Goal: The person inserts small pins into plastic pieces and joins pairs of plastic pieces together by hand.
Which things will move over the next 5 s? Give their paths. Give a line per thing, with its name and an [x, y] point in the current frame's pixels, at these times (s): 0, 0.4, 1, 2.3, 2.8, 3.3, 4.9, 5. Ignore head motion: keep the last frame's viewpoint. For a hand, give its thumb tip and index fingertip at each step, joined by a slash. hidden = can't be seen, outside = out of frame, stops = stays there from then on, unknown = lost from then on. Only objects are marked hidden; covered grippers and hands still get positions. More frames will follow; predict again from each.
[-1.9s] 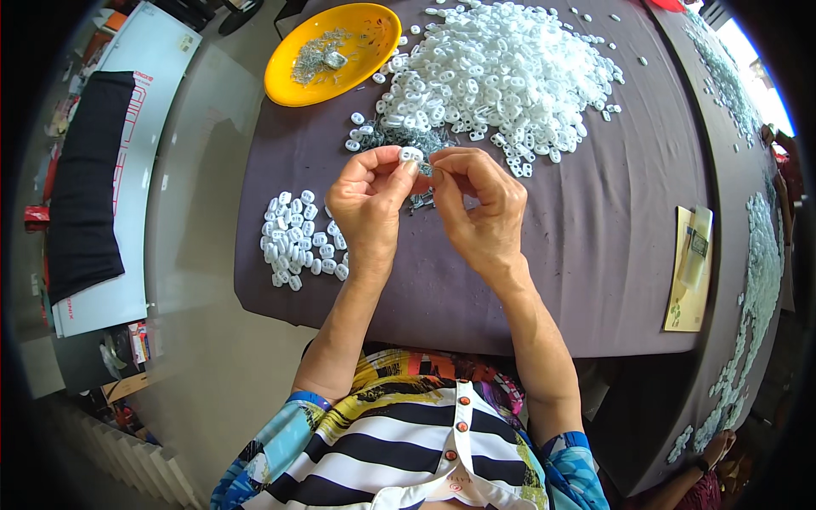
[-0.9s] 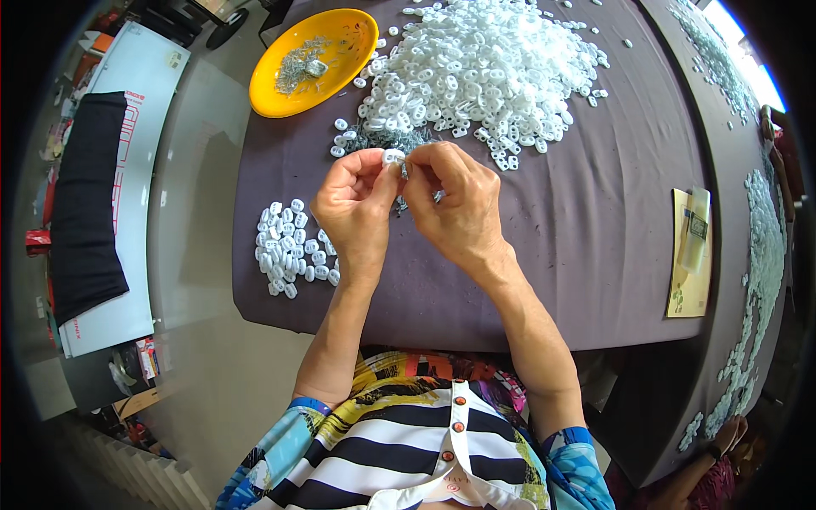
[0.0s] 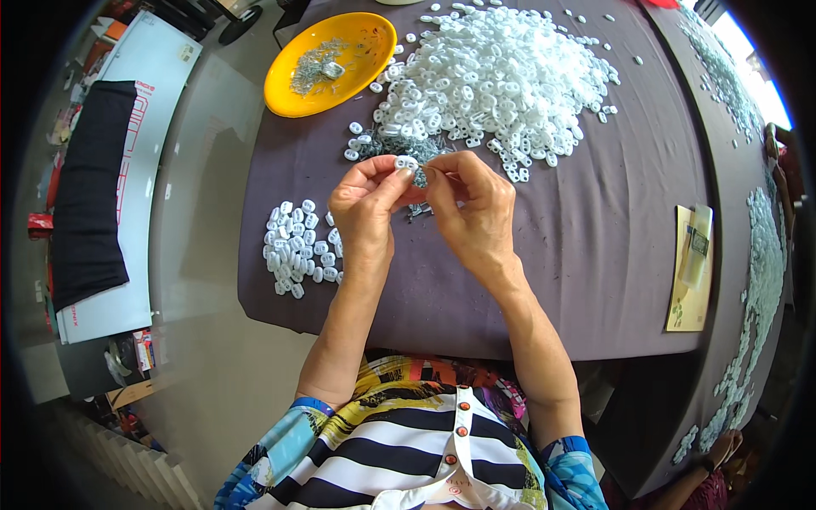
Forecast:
white plastic piece with pins: [405, 163] [381, 176] [328, 209] [407, 208] [333, 211] hidden hidden hidden
thin wooden pick: [422, 166] [458, 166] [498, 169] [440, 185] [538, 177] [612, 147] [538, 205] [539, 205]
left hand: [403, 168]/[397, 160] [379, 182]/[374, 174] [325, 209]/[324, 203] [400, 203]/[405, 198] [336, 218]/[331, 214] [388, 227]/[382, 221] [490, 178]/[488, 174] [492, 174]/[492, 170]
right hand: [436, 176]/[436, 172] [463, 73]/[441, 78] [507, 173]/[505, 170] [454, 184]/[451, 185] [541, 179]/[541, 181] [607, 155]/[604, 150] [554, 210]/[555, 199] [554, 210]/[555, 199]

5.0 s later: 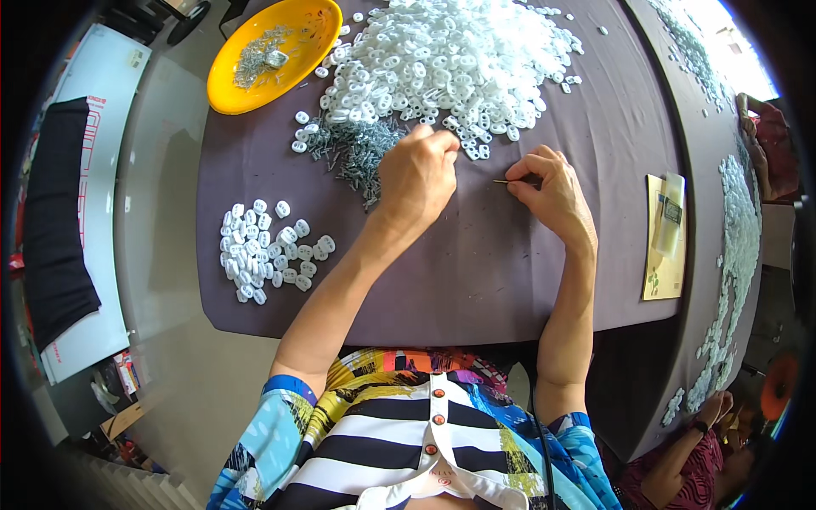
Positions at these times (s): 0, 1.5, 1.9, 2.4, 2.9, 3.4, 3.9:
white oval plastic piece: hidden [424, 204] [389, 204] [405, 200] [426, 189] [424, 187] [447, 173]
small metal pin: hidden hidden [432, 179] [431, 179] [429, 179] [425, 178] [449, 165]
left hand: [450, 152]/[450, 148] [422, 205]/[427, 198] [385, 206]/[387, 194] [402, 197]/[404, 189] [422, 187]/[424, 180] [424, 185]/[425, 179] [446, 168]/[447, 163]
right hand: [519, 186]/[519, 174] [475, 157]/[470, 143] [446, 176]/[442, 168] [444, 173]/[442, 170] [443, 178]/[437, 171] [443, 183]/[433, 173] [467, 169]/[457, 157]

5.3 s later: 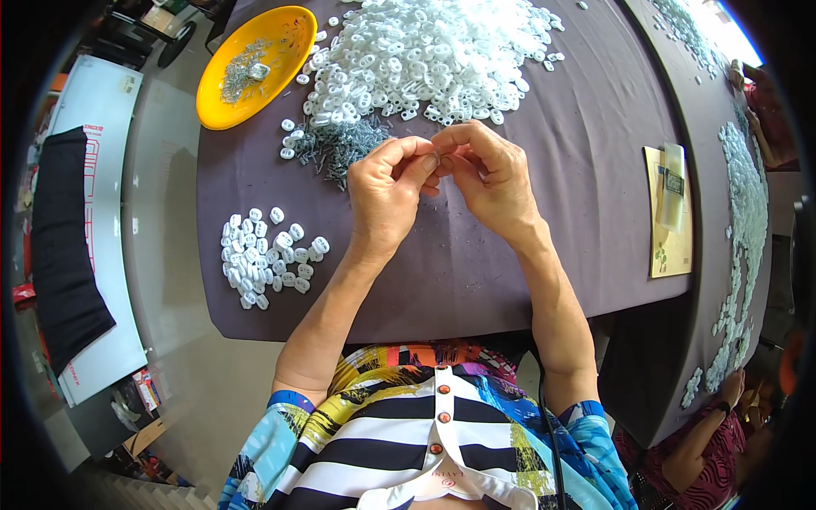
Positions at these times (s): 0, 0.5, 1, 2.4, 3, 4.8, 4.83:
white oval plastic piece: [435, 158] [441, 146] [448, 140] [372, 143] [367, 137] [410, 137] [411, 137]
small metal pin: [436, 153] [443, 139] hidden hidden hidden [418, 133] [418, 133]
left hand: [435, 155]/[435, 147] [436, 142]/[436, 139] [440, 138]/[438, 134] [365, 140]/[367, 139] [361, 135]/[362, 129] [409, 135]/[409, 128] [410, 136]/[410, 128]
right hand: [460, 158]/[444, 144] [461, 149]/[453, 129] [498, 109]/[484, 101] [422, 97]/[416, 91] [382, 100]/[376, 90] [443, 124]/[433, 114] [443, 124]/[434, 115]

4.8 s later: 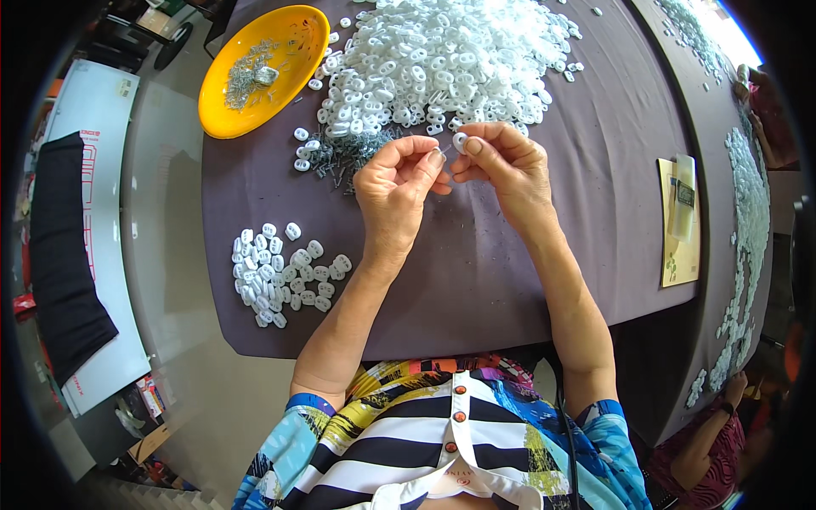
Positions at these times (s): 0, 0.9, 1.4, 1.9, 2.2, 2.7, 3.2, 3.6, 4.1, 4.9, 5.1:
white oval plastic piece: [437, 153] [443, 155] [442, 153] [446, 158] [445, 159] [443, 160] [445, 157] [443, 154] [442, 153] [450, 164] [449, 160]
white oval plastic piece with holes: [460, 142] [450, 147] [450, 144] [448, 148] [445, 148] [443, 149] [444, 148] [446, 146] [447, 148] [452, 155] [449, 154]
right hand: [471, 140]/[460, 130] [462, 148]/[454, 136] [462, 149]/[452, 133] [461, 150]/[449, 138] [460, 149]/[446, 138] [457, 152]/[444, 140] [447, 169]/[441, 140] [456, 159]/[445, 136] [450, 162]/[443, 136] [453, 175]/[441, 144] [452, 172]/[442, 142]

